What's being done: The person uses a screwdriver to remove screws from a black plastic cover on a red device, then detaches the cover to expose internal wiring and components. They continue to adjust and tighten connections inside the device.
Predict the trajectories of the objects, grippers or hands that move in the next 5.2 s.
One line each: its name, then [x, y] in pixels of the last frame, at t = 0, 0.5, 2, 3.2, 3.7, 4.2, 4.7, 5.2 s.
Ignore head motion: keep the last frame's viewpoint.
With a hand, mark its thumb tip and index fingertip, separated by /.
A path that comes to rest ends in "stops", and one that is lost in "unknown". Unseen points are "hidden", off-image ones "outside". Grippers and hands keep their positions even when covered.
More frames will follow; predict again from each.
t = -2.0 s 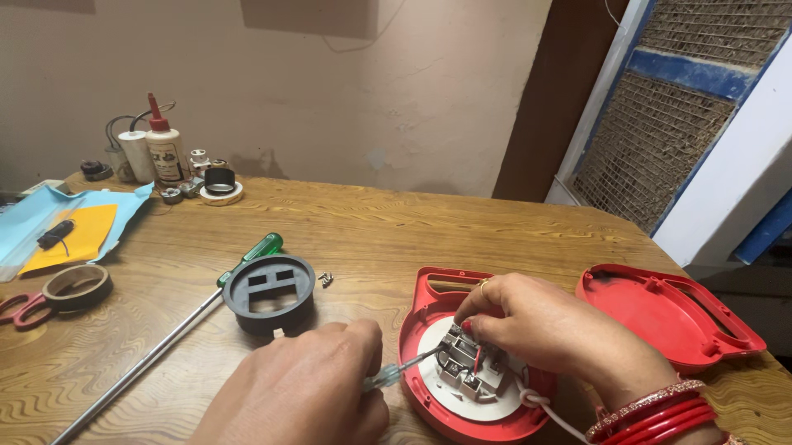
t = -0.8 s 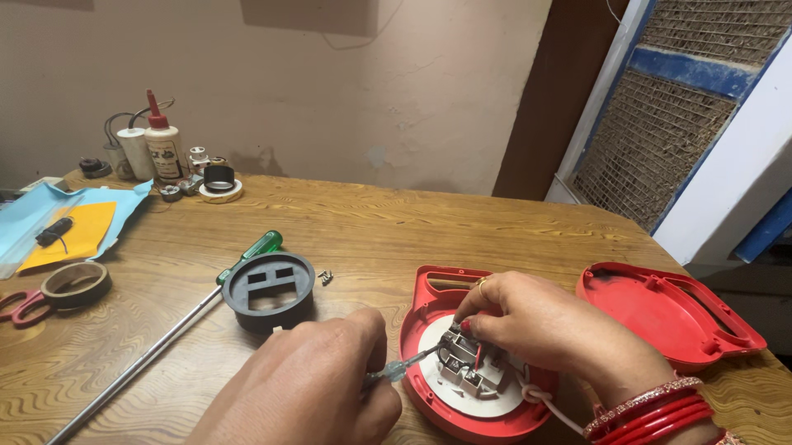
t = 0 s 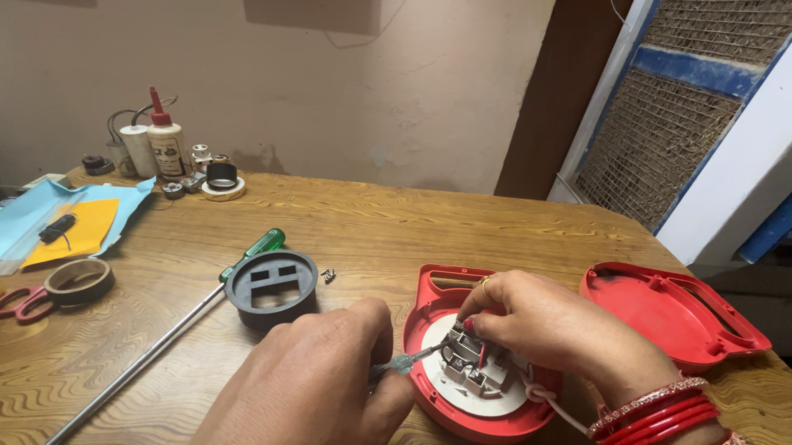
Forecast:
small clear-handled tester screwdriver: [400, 363] [400, 364] [408, 367] [425, 359] [402, 366] [392, 365] [391, 362] [390, 359]
left hand: [406, 377]/[368, 371] [409, 377]/[369, 370] [415, 382]/[385, 354] [374, 398]/[386, 375] [389, 394]/[387, 347] [388, 393]/[375, 368] [391, 384]/[373, 369] [390, 378]/[375, 363]

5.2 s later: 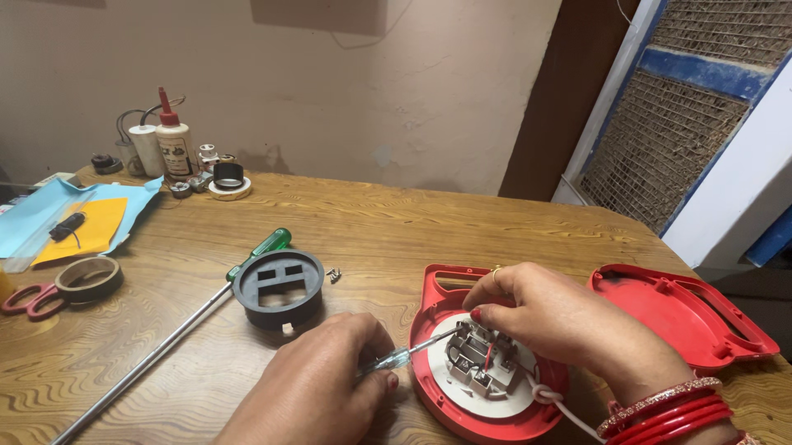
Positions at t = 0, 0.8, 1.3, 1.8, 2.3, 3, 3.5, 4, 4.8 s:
small clear-handled tester screwdriver: [396, 358] [373, 331] [384, 334] [393, 338] [397, 333] [395, 302] [413, 286] [398, 266] [411, 280]
left hand: [396, 378]/[380, 363] [365, 351]/[353, 332] [369, 352]/[365, 328] [380, 354]/[376, 331] [388, 351]/[381, 328] [388, 310]/[378, 309] [409, 289]/[393, 265] [380, 246]/[379, 244] [403, 258]/[401, 266]
right hand: [471, 314]/[469, 309] [474, 305]/[471, 297] [480, 306]/[478, 295] [478, 307]/[477, 298] [476, 312]/[478, 305] [476, 299]/[478, 287] [459, 285]/[443, 281] [483, 287]/[483, 277] [490, 302]/[488, 282]

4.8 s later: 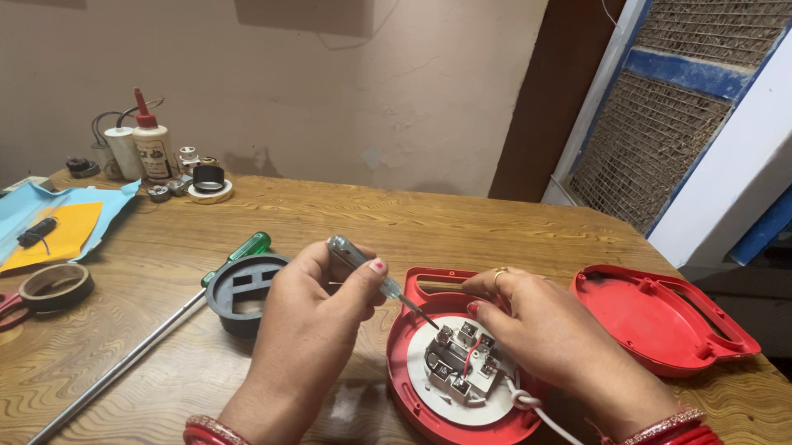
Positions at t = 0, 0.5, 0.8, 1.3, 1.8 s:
small clear-handled tester screwdriver: [387, 284] [394, 295] [382, 299] [378, 306] [378, 293]
left hand: [379, 262]/[378, 270] [384, 275]/[383, 282] [367, 276]/[369, 292] [361, 283]/[360, 299] [366, 268]/[362, 279]

